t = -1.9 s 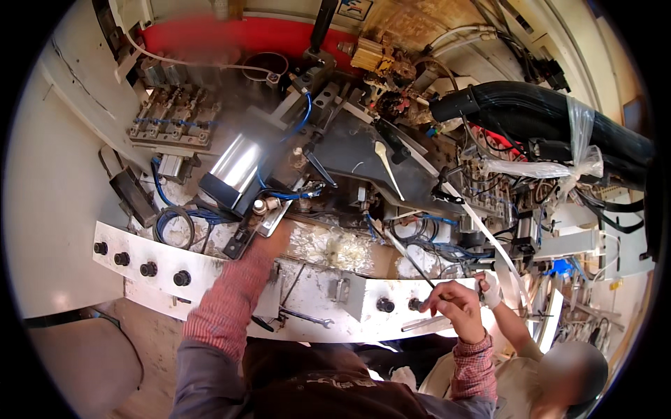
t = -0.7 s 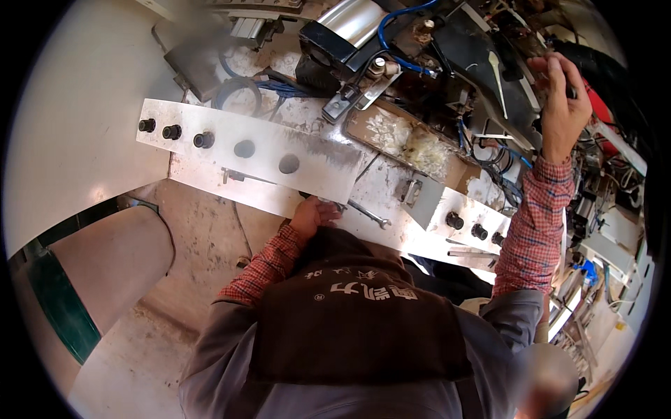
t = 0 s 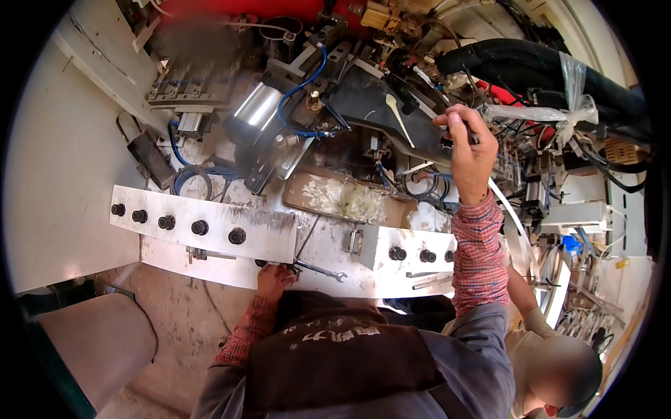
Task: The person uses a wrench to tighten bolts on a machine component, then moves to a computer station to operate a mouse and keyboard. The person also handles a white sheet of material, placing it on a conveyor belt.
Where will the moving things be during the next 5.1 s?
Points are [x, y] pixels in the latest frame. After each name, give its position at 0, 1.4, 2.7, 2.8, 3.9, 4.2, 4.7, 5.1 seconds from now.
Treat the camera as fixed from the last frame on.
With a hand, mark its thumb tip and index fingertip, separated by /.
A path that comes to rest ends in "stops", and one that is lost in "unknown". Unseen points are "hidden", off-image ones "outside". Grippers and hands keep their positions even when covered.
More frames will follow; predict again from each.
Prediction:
thin metal scraper with dark handle: [440, 96] [404, 79] [398, 74] [397, 74] [385, 74] [385, 76] [394, 78] [406, 81]
left hand: [274, 260]/[280, 261] [256, 282]/[255, 277] [242, 209]/[244, 198] stops
right hand: [454, 116]/[447, 113] [416, 86]/[412, 87] [389, 77]/[383, 79] [388, 77]/[383, 77] [381, 77]/[382, 81] [380, 80]/[381, 84] [390, 86]/[393, 90] [406, 88]/[411, 89]

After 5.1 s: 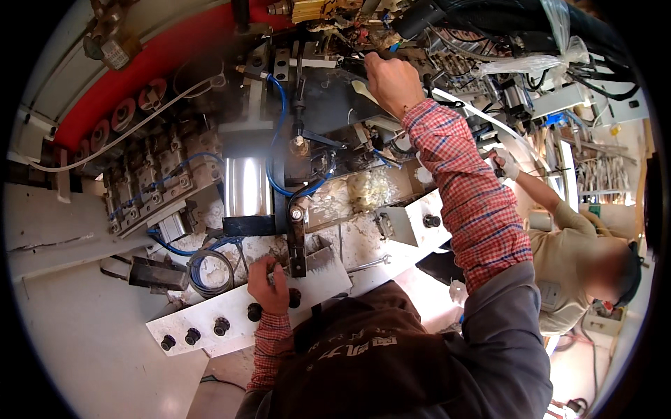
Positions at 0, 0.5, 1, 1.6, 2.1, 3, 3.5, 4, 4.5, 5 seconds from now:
thin metal scraper with dark handle: [364, 59] [363, 61] [444, 98] [428, 193] [390, 177] [404, 173] [393, 180] [397, 177] [450, 178] [367, 71]
left hand: [277, 266]/[272, 259] [274, 267]/[268, 257] [268, 268]/[261, 257] [258, 268]/[251, 256] [266, 263]/[258, 257] [265, 266]/[257, 259] [249, 289]/[247, 271] [249, 291]/[247, 275] [267, 262]/[258, 254] [271, 259]/[265, 253]
right hand: [368, 67]/[372, 64] [373, 66]/[374, 63] [456, 123]/[460, 135] [440, 196]/[448, 199] [396, 178]/[402, 179] [422, 173]/[414, 170] [404, 179]/[414, 186] [401, 175]/[410, 179] [464, 180]/[466, 184] [385, 84]/[379, 91]

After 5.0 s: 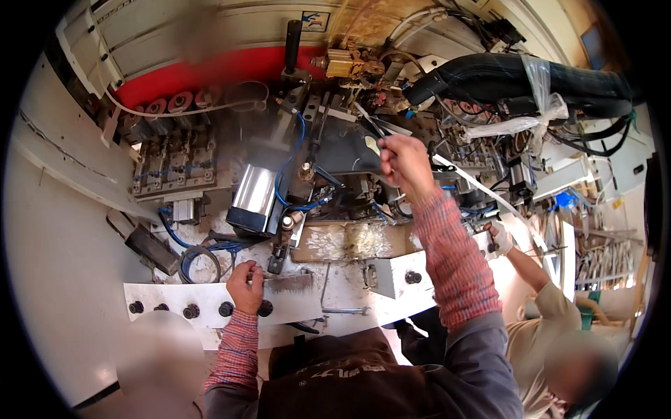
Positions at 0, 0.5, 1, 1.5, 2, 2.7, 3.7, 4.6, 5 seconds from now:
thin metal scraper with dark handle: [375, 128] [360, 114] [348, 112] [351, 115] [354, 130] [412, 249] [387, 245] [411, 186] [370, 127]
left hand: [257, 270]/[254, 264] [261, 273]/[259, 268] [262, 275]/[260, 269] [261, 274]/[259, 269] [260, 275]/[258, 269] [255, 269]/[253, 264] [224, 291]/[220, 275] [257, 261]/[250, 258] [260, 262]/[254, 258]
right hand: [389, 141]/[382, 146] [361, 115]/[354, 122] [342, 121]/[336, 124] [344, 122]/[343, 128] [356, 149]/[359, 152] [420, 255]/[423, 260] [395, 244]/[400, 249] [452, 217]/[443, 213] [382, 153]/[376, 143]

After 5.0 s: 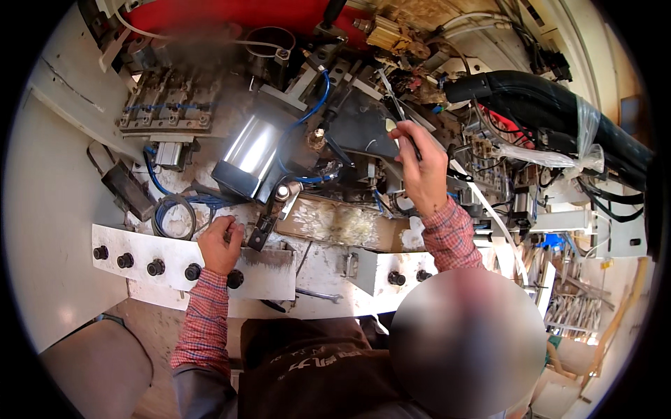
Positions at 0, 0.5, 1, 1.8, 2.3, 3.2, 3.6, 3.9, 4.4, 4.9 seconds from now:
thin metal scraper with dark handle: [398, 108] [393, 96] [383, 89] [394, 73] [391, 69] [448, 98] [405, 237] [376, 237] [358, 243] [364, 245]
right hand: [404, 140]/[400, 127] [392, 109]/[393, 98] [387, 104]/[384, 95] [392, 70]/[392, 74] [390, 68]/[389, 73] [485, 113]/[474, 109] [437, 242]/[422, 241] [389, 240]/[382, 239] [361, 246]/[357, 243] [374, 242]/[373, 244]

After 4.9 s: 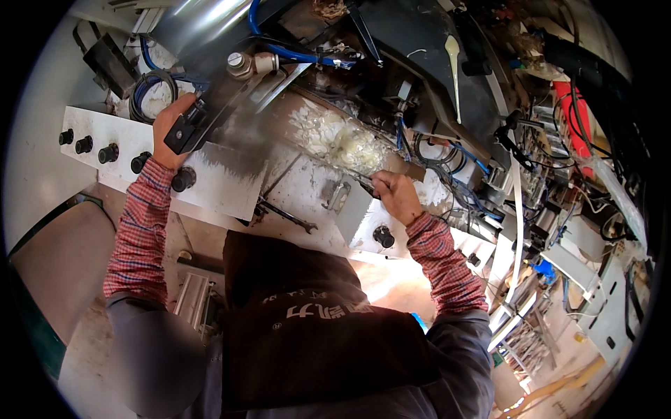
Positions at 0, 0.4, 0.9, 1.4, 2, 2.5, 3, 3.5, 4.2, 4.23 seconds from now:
thin metal scraper with dark handle: [363, 180] [358, 177] [366, 186] [405, 193] [461, 164] [478, 26] outside [455, 2] [543, 39] [545, 34]
left hand: [205, 122]/[199, 100] [261, 125]/[263, 104] [278, 110]/[276, 89] [279, 106]/[275, 85] [219, 119]/[216, 115] [221, 116]/[208, 119] [221, 121]/[208, 121] [210, 126]/[205, 117] [241, 198]/[253, 200] [240, 197]/[252, 198]
right hand: [376, 181]/[374, 183] [367, 180]/[369, 184] [373, 188]/[383, 199] [408, 201]/[411, 205] [457, 241]/[460, 209] [464, 51]/[476, 34] outside [452, 5]/outside [550, 54]/[550, 34] [553, 58]/[554, 38]

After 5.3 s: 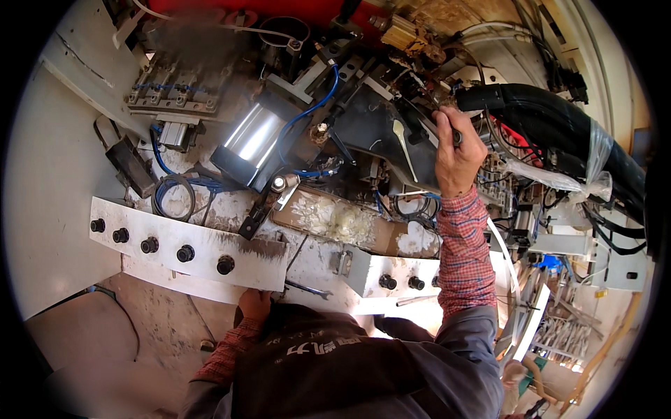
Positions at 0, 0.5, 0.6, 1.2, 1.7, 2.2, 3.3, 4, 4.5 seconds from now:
thin metal scraper with dark handle: [434, 103] [411, 109] [407, 103] [396, 94] [411, 74] [407, 68] [410, 75] [462, 159] [411, 246]
left hand: [269, 290]/[261, 290] [255, 294]/[254, 295] [242, 303]/[240, 297] [209, 254]/[205, 237] [191, 231]/[189, 219] [197, 213]/[194, 202] [198, 211]/[194, 203] [194, 205]/[190, 201] [195, 202]/[189, 198]
right hand: [442, 116]/[445, 110] [413, 114]/[418, 114] [405, 111]/[411, 112] [394, 100]/[394, 97] [405, 71]/[411, 73] [411, 75]/[413, 72] [421, 90]/[417, 84] [476, 181]/[475, 186] [419, 253]/[416, 258]

